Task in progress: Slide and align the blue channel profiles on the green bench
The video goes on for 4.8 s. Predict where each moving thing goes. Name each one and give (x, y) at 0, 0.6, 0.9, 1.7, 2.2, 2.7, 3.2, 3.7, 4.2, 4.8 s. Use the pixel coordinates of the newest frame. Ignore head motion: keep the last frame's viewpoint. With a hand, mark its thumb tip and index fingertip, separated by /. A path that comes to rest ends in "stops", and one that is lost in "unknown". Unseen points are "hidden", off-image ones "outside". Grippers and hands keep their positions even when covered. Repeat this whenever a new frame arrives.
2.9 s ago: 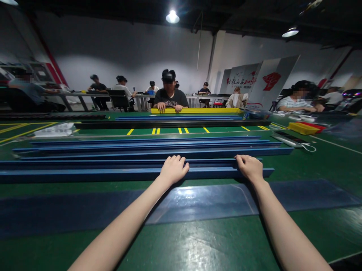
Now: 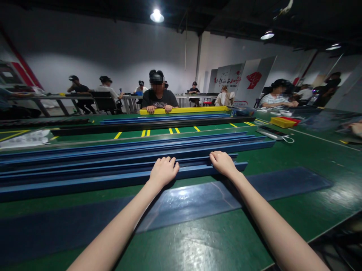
left hand: (178, 163)/(175, 162) (177, 163)/(176, 162) (183, 162)/(180, 163) (198, 183)/(192, 184) (198, 182)/(191, 183) (199, 182)/(191, 184) (201, 180)/(190, 183) stops

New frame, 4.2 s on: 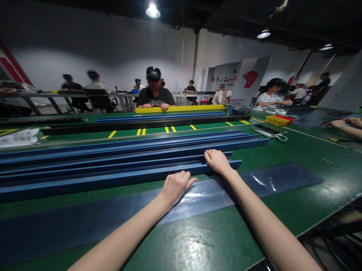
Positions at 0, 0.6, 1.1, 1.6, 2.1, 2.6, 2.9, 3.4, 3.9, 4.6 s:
clear plastic film strip: (161, 206) (161, 205) (158, 188) (154, 185) (154, 180) (154, 177) (154, 175) (154, 174) (154, 170) (155, 169)
left hand: (195, 179)/(187, 182) (194, 177)/(184, 181) (183, 160)/(174, 167) (174, 154)/(165, 161) (174, 159)/(169, 158) (179, 172)/(178, 165) (181, 181)/(181, 166) (182, 179)/(183, 165) (180, 173)/(182, 161) (181, 173)/(182, 160)
right hand: (206, 153)/(206, 159) (206, 153)/(208, 158) (202, 151)/(203, 156) (181, 169)/(184, 167) (195, 156)/(198, 158) (205, 151)/(207, 154) (207, 151)/(207, 154) (209, 151)/(209, 154) (216, 149)/(215, 151) (191, 159)/(188, 157)

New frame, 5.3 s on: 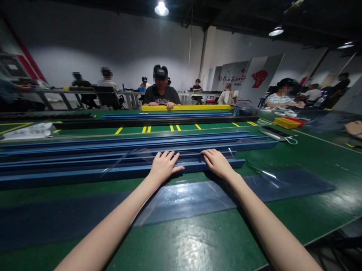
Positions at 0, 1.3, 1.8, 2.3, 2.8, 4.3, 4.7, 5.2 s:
clear plastic film strip: (158, 165) (156, 164) (155, 164) (154, 164) (152, 164) (146, 164) (141, 164) (137, 164)
right hand: (204, 157)/(200, 154) (208, 154)/(210, 154) (198, 158)/(199, 152) (210, 154)/(207, 150) (219, 151)/(218, 152) (212, 153)/(214, 154) (198, 158)/(198, 153) (213, 152)/(216, 154)

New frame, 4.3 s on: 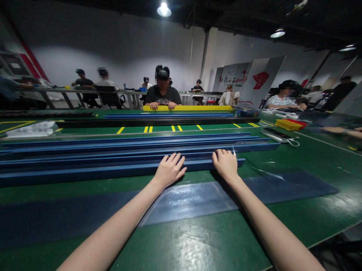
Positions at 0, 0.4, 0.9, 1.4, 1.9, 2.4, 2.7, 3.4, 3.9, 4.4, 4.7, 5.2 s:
clear plastic film strip: (148, 164) (143, 164) (140, 164) (137, 164) (136, 164) (134, 164) stops
right hand: (214, 154)/(216, 154) (200, 159)/(200, 154) (216, 153)/(218, 155) (202, 158)/(202, 156) (214, 152)/(215, 156) (204, 156)/(205, 157) (204, 156)/(205, 158) (204, 157)/(205, 159) (213, 152)/(215, 157) (211, 154)/(212, 158) (214, 153)/(216, 157) (211, 154)/(212, 157)

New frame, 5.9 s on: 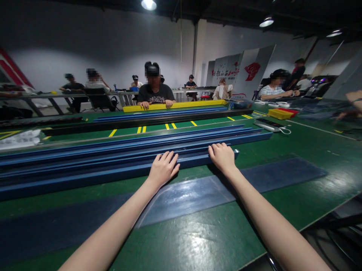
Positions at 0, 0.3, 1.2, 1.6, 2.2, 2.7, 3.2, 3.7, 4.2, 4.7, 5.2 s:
long blue channel profile: (119, 174) (119, 174) (121, 174) (125, 174) (132, 173) (134, 173) (136, 172) (141, 172) stops
clear plastic film strip: (124, 168) (123, 168) (124, 169) (127, 169) (134, 168) (135, 168) (138, 167) (143, 167) stops
left hand: (179, 164)/(178, 156) (179, 164)/(179, 156) (180, 165)/(178, 158) (184, 167)/(178, 163) (205, 165)/(203, 161) (205, 167)/(202, 164) (207, 166)/(203, 161) (217, 166)/(217, 158) (215, 168)/(218, 159) (214, 168)/(217, 159) (214, 166)/(214, 160)
right hand: (209, 147)/(212, 151) (203, 150)/(206, 153) (210, 149)/(211, 152) (211, 153)/(212, 154) (214, 154)/(210, 152) (216, 155)/(212, 154) (219, 153)/(217, 151) (227, 148)/(223, 149) (239, 146)/(237, 148) (237, 150)/(237, 150) (236, 149)/(237, 152)

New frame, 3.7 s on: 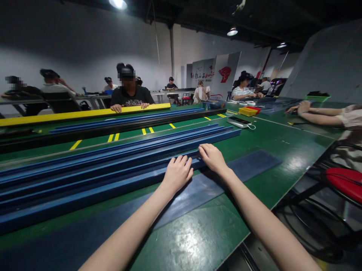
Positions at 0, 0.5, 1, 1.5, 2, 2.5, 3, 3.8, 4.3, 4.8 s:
right hand: (200, 149)/(198, 150) (212, 145)/(211, 148) (210, 149)/(211, 149) (210, 149)/(211, 151) (209, 151)/(211, 153) stops

